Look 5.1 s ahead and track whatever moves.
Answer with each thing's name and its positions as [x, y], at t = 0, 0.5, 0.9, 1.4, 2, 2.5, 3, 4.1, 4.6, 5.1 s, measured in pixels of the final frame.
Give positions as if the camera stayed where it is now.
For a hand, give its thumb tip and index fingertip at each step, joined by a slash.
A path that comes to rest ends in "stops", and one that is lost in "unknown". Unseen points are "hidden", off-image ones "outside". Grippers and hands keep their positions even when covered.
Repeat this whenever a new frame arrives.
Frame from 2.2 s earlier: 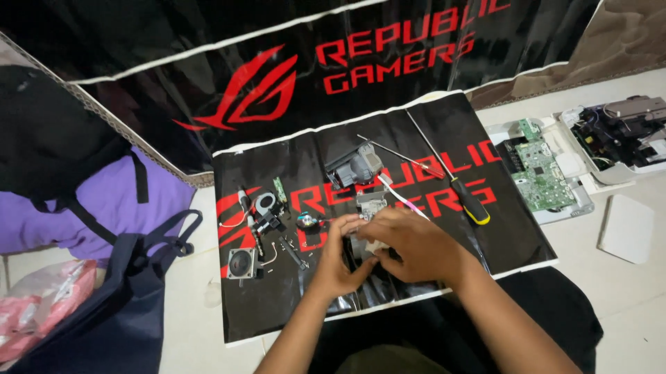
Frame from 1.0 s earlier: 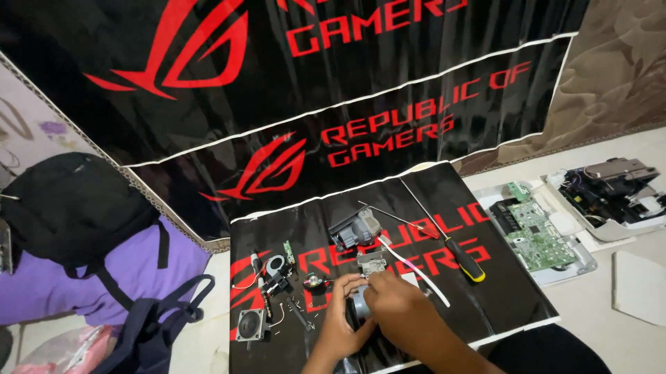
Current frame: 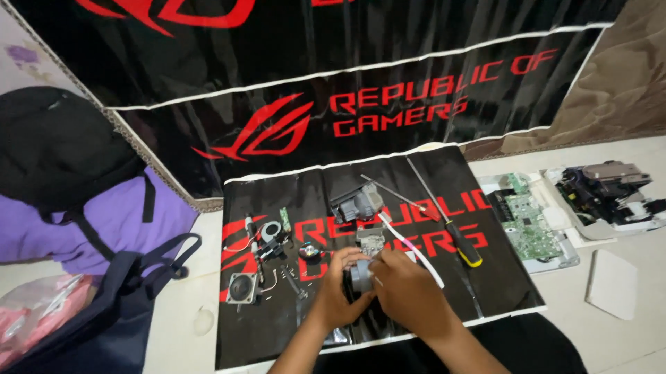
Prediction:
gray projector lens assembly: [362, 274] [370, 277] [371, 275] [373, 276] [372, 275] [372, 278] [372, 276] [377, 286] [377, 284] [393, 280]
white tissue: [377, 279] [399, 281] [402, 288] [419, 275] [420, 275] [402, 285] hidden [420, 288] [427, 290] [436, 292]
left hand: [377, 291]/[360, 250] [377, 295]/[360, 251] [377, 292]/[360, 251] [377, 293]/[361, 251] [381, 296]/[360, 252] [382, 297]/[361, 252] [383, 296]/[361, 250] [385, 308]/[364, 263] [386, 306]/[365, 265] [409, 304]/[400, 258]
right hand: [382, 276]/[376, 273] [396, 279]/[394, 272] [397, 286]/[392, 274] [415, 274]/[408, 262] [416, 275]/[409, 267] [401, 277]/[401, 275] [397, 277]/[395, 275] [412, 289]/[406, 279] [425, 285]/[421, 276] [433, 283]/[432, 276]

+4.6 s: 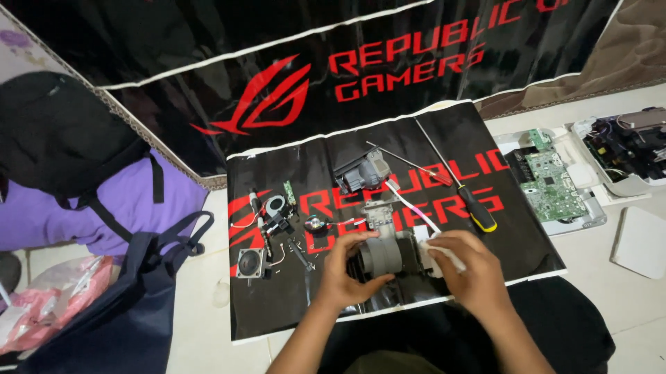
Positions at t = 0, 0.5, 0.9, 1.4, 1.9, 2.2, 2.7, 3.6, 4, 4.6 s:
gray projector lens assembly: [382, 255] [397, 250] [397, 251] [391, 252] [391, 252] [397, 250] stops
white tissue: [435, 259] [445, 260] [405, 242] hidden hidden hidden hidden [437, 229] hidden hidden
white and pink toothbrush: [415, 210] [415, 210] [415, 210] [415, 210] [415, 210] [415, 210] [415, 210] [415, 210] [432, 213] [458, 246]
left hand: [392, 276]/[369, 236] [415, 274]/[405, 228] [422, 268]/[400, 227] [424, 267]/[385, 226] [424, 266]/[385, 226] [428, 267]/[386, 228] [427, 266]/[384, 229] [430, 267]/[388, 228] [430, 264]/[386, 226] [429, 267]/[398, 230]
right hand: [433, 254]/[428, 244] [441, 252]/[439, 245] [410, 244]/[412, 244] [413, 246]/[405, 248] [405, 247]/[397, 244] [410, 248]/[407, 243] [406, 242]/[405, 241] [443, 228]/[440, 217] [435, 222]/[441, 216] [479, 242]/[446, 233]

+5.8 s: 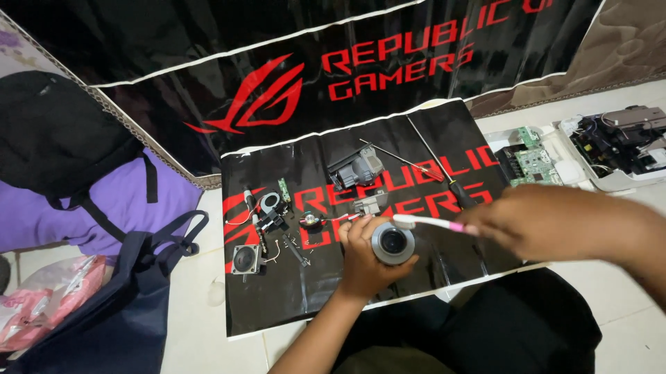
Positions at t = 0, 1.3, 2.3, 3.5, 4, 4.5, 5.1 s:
gray projector lens assembly: [392, 242] [393, 242] [390, 236] [379, 221] stops
white and pink toothbrush: hidden [393, 236] [404, 188] [367, 173] [367, 179] [370, 197] [237, 241]
left hand: [418, 260]/[398, 230] [418, 259]/[395, 228] [415, 255]/[383, 216] [407, 234]/[381, 203] [406, 236]/[381, 203] [405, 237]/[379, 204] [405, 238]/[375, 208]
right hand: [476, 235]/[460, 236] [482, 289]/[449, 248] [460, 238]/[453, 224] [447, 200]/[413, 188] [463, 223]/[432, 205] [458, 242]/[426, 222] [446, 243]/[419, 224]

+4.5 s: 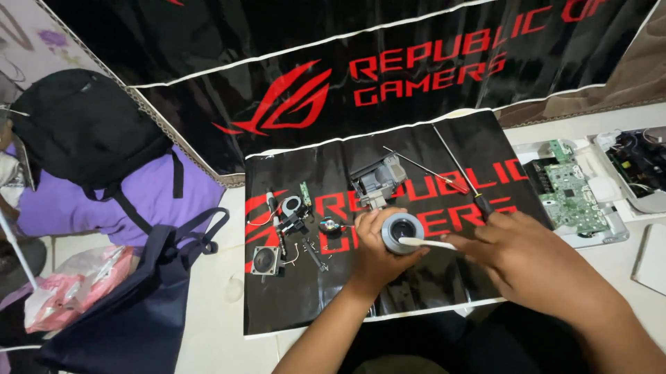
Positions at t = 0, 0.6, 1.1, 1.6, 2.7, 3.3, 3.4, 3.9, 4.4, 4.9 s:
white and pink toothbrush: [438, 244] [436, 244] [462, 208] [453, 222] [446, 242] [444, 242] [438, 240] [449, 245] [437, 241] [430, 237]
right hand: [484, 259]/[450, 236] [471, 260]/[443, 238] [482, 232]/[465, 205] [468, 247]/[452, 223] [481, 270]/[452, 235] [484, 277]/[451, 238] [483, 277]/[446, 238] [495, 274]/[459, 242] [483, 270]/[448, 243] [471, 263]/[440, 241]

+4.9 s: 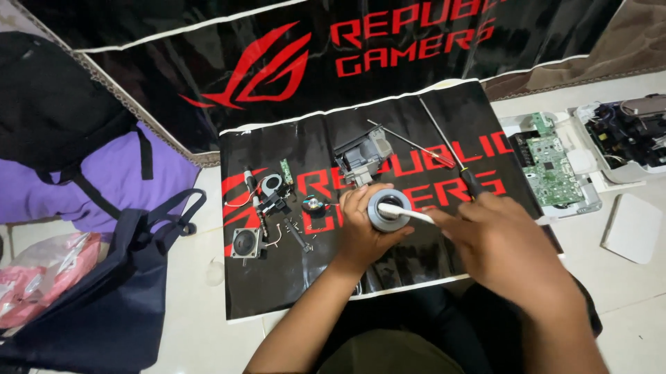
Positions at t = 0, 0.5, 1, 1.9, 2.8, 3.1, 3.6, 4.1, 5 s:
white tissue: hidden hidden [529, 190] hidden hidden [547, 206] [535, 221] [522, 237] [484, 158]
white and pink toothbrush: [418, 215] [422, 206] [410, 206] [416, 191] [428, 193] [423, 206] [425, 202] [404, 225] [417, 190]
left hand: [413, 231]/[390, 192] [414, 231]/[391, 192] [414, 232]/[393, 194] [415, 231]/[393, 192] [415, 231]/[393, 193] [416, 231]/[392, 193] [414, 231]/[376, 190] [415, 232]/[373, 193] [416, 230]/[376, 187]
right hand: [460, 239]/[428, 219] [467, 237]/[437, 209] [449, 217]/[422, 205] [451, 186]/[421, 182] [477, 209]/[440, 183] [466, 231]/[440, 203] [469, 226]/[441, 197] [438, 250]/[437, 238] [448, 187]/[425, 184]

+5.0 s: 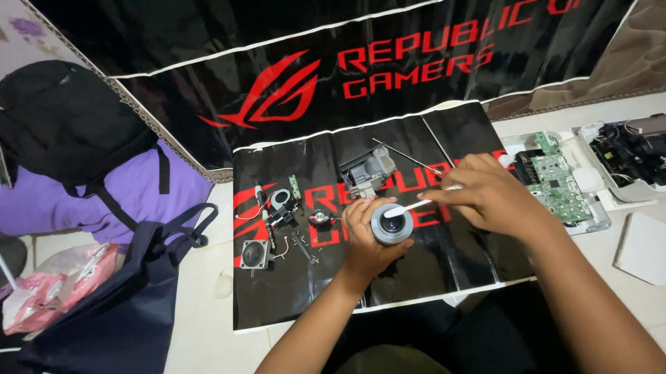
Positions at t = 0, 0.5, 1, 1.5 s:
white tissue: [481, 174] [465, 142] [533, 202] hidden
white and pink toothbrush: [417, 205] [395, 210] [413, 216] [432, 227]
left hand: [416, 243]/[378, 201] [417, 244]/[372, 203] [403, 246]/[375, 205] [401, 244]/[374, 205]
right hand: [448, 202]/[425, 199] [431, 199]/[409, 199] [460, 240]/[428, 209] [486, 252]/[449, 222]

